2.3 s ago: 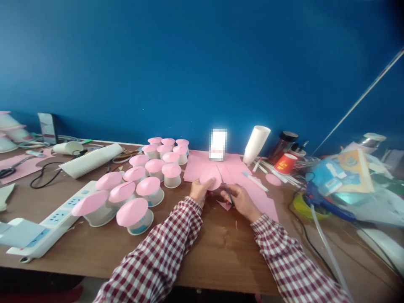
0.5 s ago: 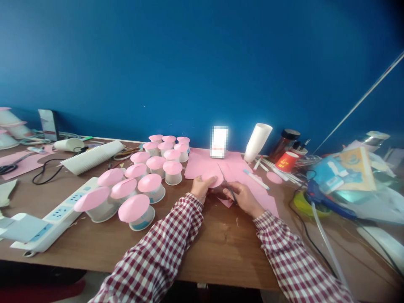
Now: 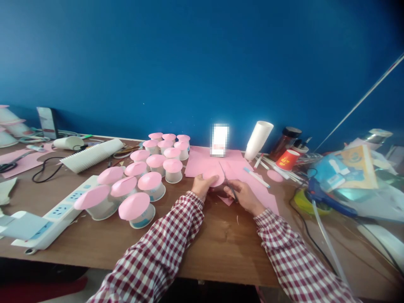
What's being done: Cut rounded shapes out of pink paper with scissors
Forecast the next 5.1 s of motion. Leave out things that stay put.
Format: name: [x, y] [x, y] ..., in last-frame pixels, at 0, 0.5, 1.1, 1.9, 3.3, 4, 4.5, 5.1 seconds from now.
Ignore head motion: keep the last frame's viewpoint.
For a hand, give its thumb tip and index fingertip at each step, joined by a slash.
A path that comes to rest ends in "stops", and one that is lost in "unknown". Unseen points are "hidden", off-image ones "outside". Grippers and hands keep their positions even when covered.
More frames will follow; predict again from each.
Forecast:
round pink paper piece: [214, 175] [214, 176] [214, 176] [214, 172] [204, 167] [215, 173] stops
left hand: [219, 175]/[215, 175] [219, 175]/[215, 175] [219, 175]/[215, 175] [219, 174]/[215, 176] [210, 168]/[206, 169] [221, 176]/[217, 176] stops

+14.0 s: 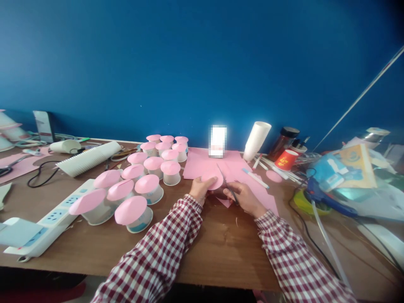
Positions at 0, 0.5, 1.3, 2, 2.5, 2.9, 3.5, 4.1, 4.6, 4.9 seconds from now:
right hand: [223, 191]/[226, 195] [224, 192]/[226, 196] [224, 191]/[227, 195] [225, 189]/[222, 189] [227, 186]/[234, 187] [228, 183]/[235, 187] [228, 184]/[236, 185] [228, 184]/[231, 182] [227, 185]/[226, 178] [227, 186]/[227, 178]

